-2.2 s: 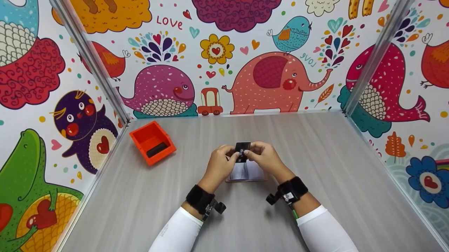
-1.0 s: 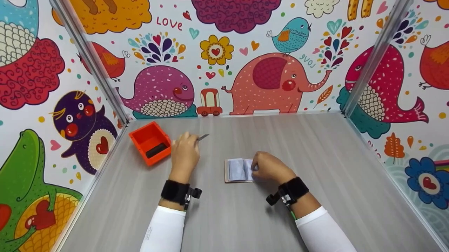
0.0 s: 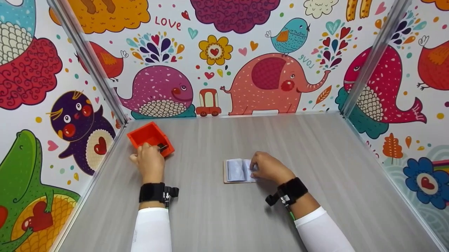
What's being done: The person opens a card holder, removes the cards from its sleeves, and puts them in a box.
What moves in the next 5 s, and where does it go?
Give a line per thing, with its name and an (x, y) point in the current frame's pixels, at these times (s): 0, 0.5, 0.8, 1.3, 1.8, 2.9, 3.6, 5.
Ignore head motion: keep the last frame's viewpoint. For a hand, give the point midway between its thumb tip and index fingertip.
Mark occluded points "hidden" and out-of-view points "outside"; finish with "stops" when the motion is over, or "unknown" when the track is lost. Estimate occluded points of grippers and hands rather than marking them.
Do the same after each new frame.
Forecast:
left hand: (156, 154) (157, 157) (159, 158) (165, 151) (186, 146) (227, 170) (233, 177) (234, 180)

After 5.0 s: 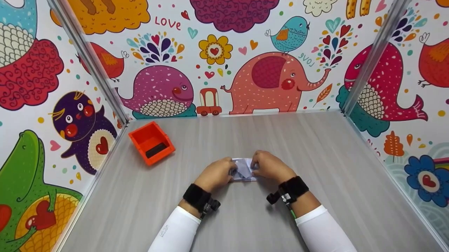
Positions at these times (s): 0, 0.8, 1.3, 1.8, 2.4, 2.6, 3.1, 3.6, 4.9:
right hand: (253, 175) (240, 171) (243, 174) (247, 162) (257, 162) (257, 162) (251, 168) (246, 168) (245, 166)

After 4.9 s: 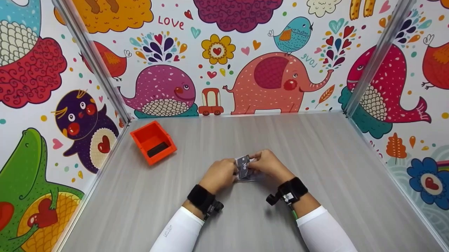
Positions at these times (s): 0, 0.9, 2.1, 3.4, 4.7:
black card: (243, 167) (250, 163) (245, 151) (237, 151) (167, 137)
left hand: (236, 181) (235, 181) (235, 155) (234, 155) (163, 143)
right hand: (247, 166) (254, 165) (249, 155) (243, 162) (252, 172)

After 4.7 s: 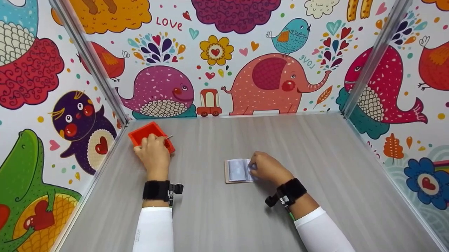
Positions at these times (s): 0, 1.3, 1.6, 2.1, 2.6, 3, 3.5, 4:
black card: (166, 138) (160, 147) (160, 147) (155, 150) stops
left hand: (162, 144) (159, 157) (162, 158) (174, 148) (216, 157) (232, 174) (233, 176) (233, 179)

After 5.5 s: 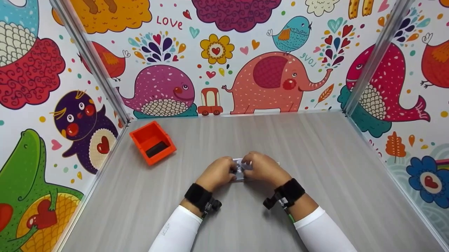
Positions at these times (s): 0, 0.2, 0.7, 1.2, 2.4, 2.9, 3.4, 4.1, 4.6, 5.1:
black card: hidden (240, 169) (240, 169) (240, 169) (242, 167) (243, 167) (244, 165) (250, 163) (249, 155) (242, 154)
left hand: (234, 179) (235, 180) (234, 181) (234, 182) (237, 178) (236, 179) (234, 178) (235, 179) (234, 174) (235, 158)
right hand: (245, 171) (248, 162) (258, 161) (256, 166) (247, 164) (247, 165) (246, 165) (253, 162) (252, 155) (247, 157)

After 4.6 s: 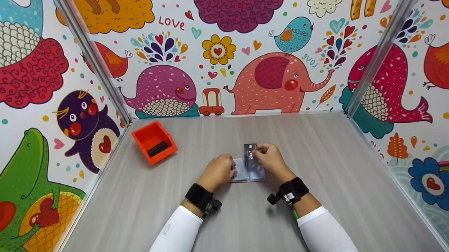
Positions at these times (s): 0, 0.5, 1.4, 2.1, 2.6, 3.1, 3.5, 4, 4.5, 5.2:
black card: (250, 155) (243, 155) (243, 154) (219, 143) (186, 136) (166, 142) (165, 147) (164, 146) (163, 146) (153, 151)
left hand: (235, 175) (236, 158) (239, 159) (216, 147) (184, 141) (162, 147) (161, 152) (162, 153) (163, 156) (182, 149)
right hand: (253, 155) (248, 157) (246, 157) (251, 168) (254, 173) stops

